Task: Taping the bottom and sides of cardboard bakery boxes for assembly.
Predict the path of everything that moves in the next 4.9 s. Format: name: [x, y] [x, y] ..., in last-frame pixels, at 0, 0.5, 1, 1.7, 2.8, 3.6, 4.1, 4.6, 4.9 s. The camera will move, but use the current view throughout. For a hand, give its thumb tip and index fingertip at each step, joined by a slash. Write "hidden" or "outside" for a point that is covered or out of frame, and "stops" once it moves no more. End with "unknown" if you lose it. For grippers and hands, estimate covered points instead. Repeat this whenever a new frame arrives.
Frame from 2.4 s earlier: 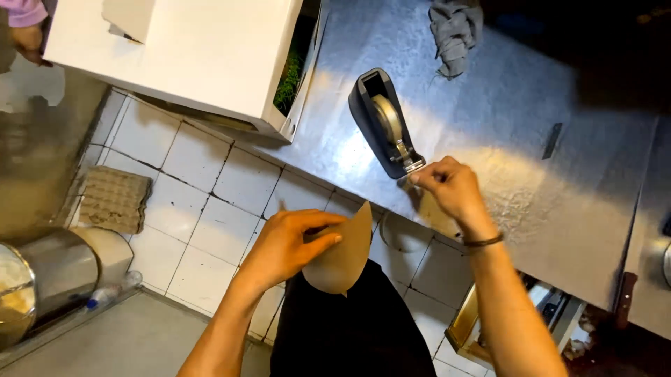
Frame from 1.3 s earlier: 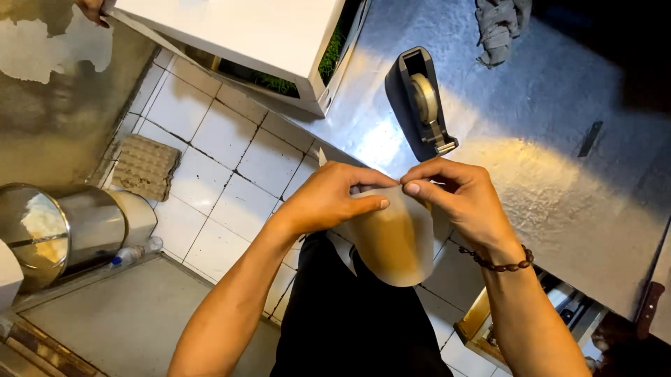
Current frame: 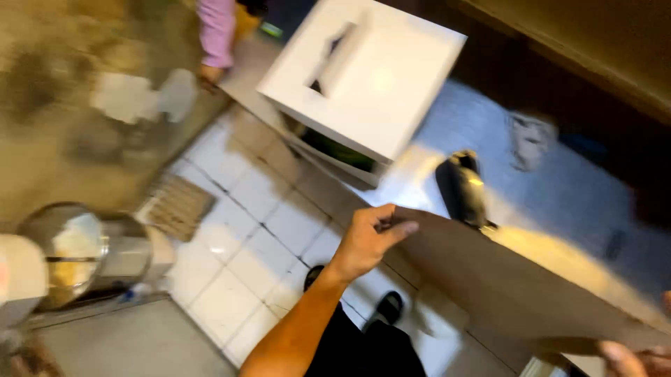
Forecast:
brown paper sheet: [519, 293] [349, 179] [350, 159] [351, 158] [345, 151] [341, 151] [365, 162] [356, 149] [361, 148]
clear tape strip: hidden [420, 209] [426, 184] [423, 188] [417, 179] hidden hidden hidden hidden
left hand: [411, 226]/[402, 224] [282, 141]/[284, 131] [287, 122]/[284, 112] [288, 118]/[283, 116] [287, 117]/[270, 100] [284, 117]/[266, 94] [290, 118]/[278, 88] [292, 117]/[281, 80] [294, 118]/[281, 79]

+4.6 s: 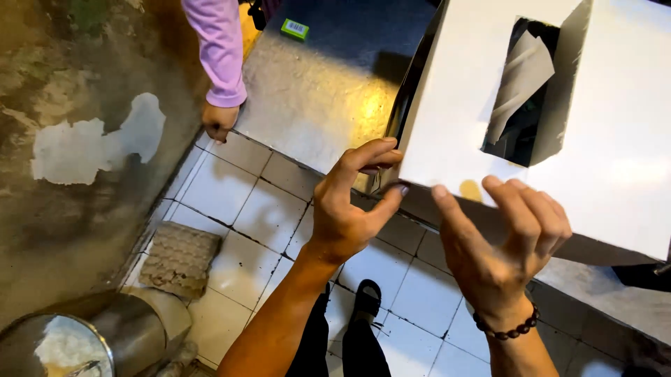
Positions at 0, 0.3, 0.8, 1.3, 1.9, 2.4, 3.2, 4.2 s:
brown paper sheet: [524, 228] [536, 228] [527, 244] stops
clear tape strip: hidden hidden hidden hidden hidden [657, 291] [625, 314] [496, 285]
left hand: [400, 187]/[386, 140] [402, 187]/[386, 137] [403, 206]/[390, 149] [336, 266]/[332, 254] [576, 282]/[577, 227] [613, 303]/[630, 258] [624, 326]/outside [461, 276]/[485, 261]
right hand: [444, 212]/[432, 197] [429, 213]/[436, 185] [433, 244]/[482, 192] outside [644, 296]/[666, 272] [668, 301]/[658, 298] [642, 323]/[638, 322] [507, 291]/[504, 285]

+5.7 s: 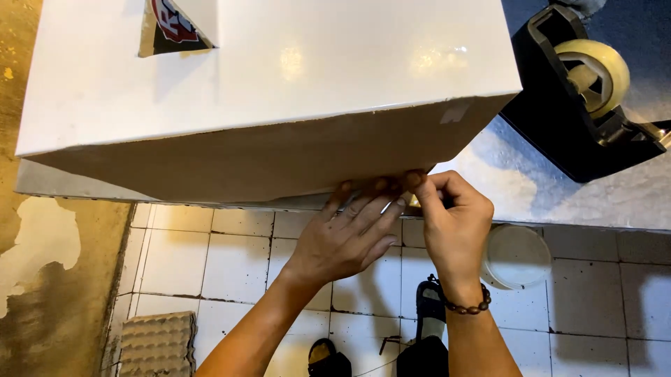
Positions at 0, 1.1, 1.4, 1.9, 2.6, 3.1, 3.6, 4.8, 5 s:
clear tape strip: hidden hidden hidden [621, 170] [436, 289] [328, 270] [290, 233] [254, 187] [259, 187]
left hand: [391, 237]/[400, 198] [366, 264]/[371, 234] [356, 284]/[355, 257] [334, 290]/[321, 263] [218, 261]/[180, 246] [248, 192]/[215, 161] [247, 192]/[228, 184] [239, 185]/[221, 175] [238, 185]/[222, 176]
right hand: [419, 176]/[418, 184] [669, 179]/[663, 163] [637, 132]/[613, 146] [647, 174]/[633, 177] [443, 294]/[438, 271] [335, 278]/[335, 266] [295, 238]/[298, 231] [264, 186]/[261, 184] [269, 189]/[270, 185]

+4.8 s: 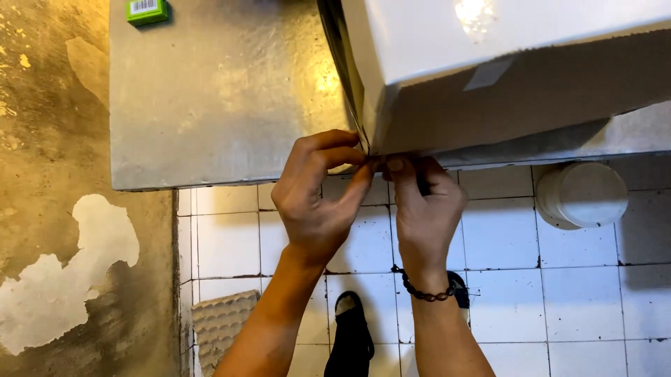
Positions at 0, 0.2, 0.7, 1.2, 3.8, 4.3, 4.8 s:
white cardboard bakery box: [503, 58] [503, 58] [503, 58] outside outside stops
brown paper sheet: [514, 99] [514, 99] [514, 99] [559, 74] hidden hidden hidden
left hand: [370, 162]/[356, 154] [369, 163]/[357, 155] [377, 162]/[342, 143] outside unknown
right hand: [398, 158]/[384, 158] [397, 161]/[389, 158] [391, 181]/[405, 188] outside/[634, 101] unknown

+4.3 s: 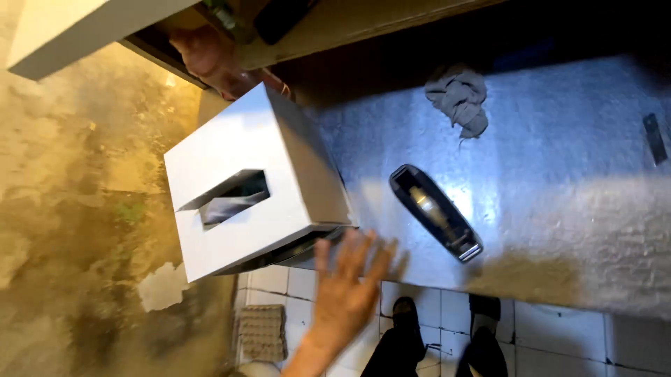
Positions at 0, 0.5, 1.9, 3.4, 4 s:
brown paper sheet: hidden [552, 347] [328, 334] [314, 323] [281, 319]
left hand: [372, 277]/[385, 247] [502, 371]/[513, 291] [332, 324]/[340, 318] [300, 333]/[312, 324] [215, 331]/[228, 317]

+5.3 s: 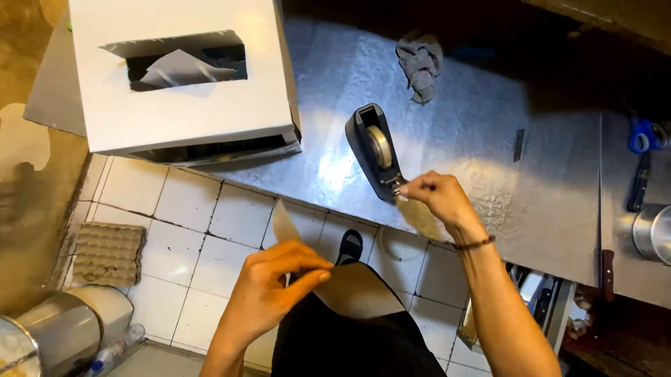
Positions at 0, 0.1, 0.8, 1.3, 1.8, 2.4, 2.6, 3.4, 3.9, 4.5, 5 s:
brown paper sheet: [346, 283] [343, 281] [358, 283] [356, 283] [354, 275] [310, 295] [301, 279] [208, 169] [209, 171] [207, 164] [208, 162]
clear tape strip: [399, 193] [397, 200] [358, 240] [364, 228] [371, 221] hidden hidden [290, 132] [288, 131] [289, 131] [285, 120]
left hand: [325, 274]/[326, 262] [327, 270]/[329, 260] [348, 250]/[352, 237] [351, 252]/[352, 236] [339, 270]/[336, 239] [276, 256]/[284, 243] [216, 228]/[217, 222] [129, 182]/[125, 181] [122, 178]/[118, 180] [129, 178]/[125, 181] [132, 178]/[128, 180]
right hand: [403, 191]/[405, 193] [401, 198]/[405, 197] [369, 247]/[362, 238] [373, 236]/[371, 221] [382, 237]/[383, 229] [429, 301]/[429, 284] [402, 274]/[404, 260] [293, 138]/[316, 111] [287, 134]/[308, 113] [287, 134]/[288, 139] [291, 125]/[278, 119]

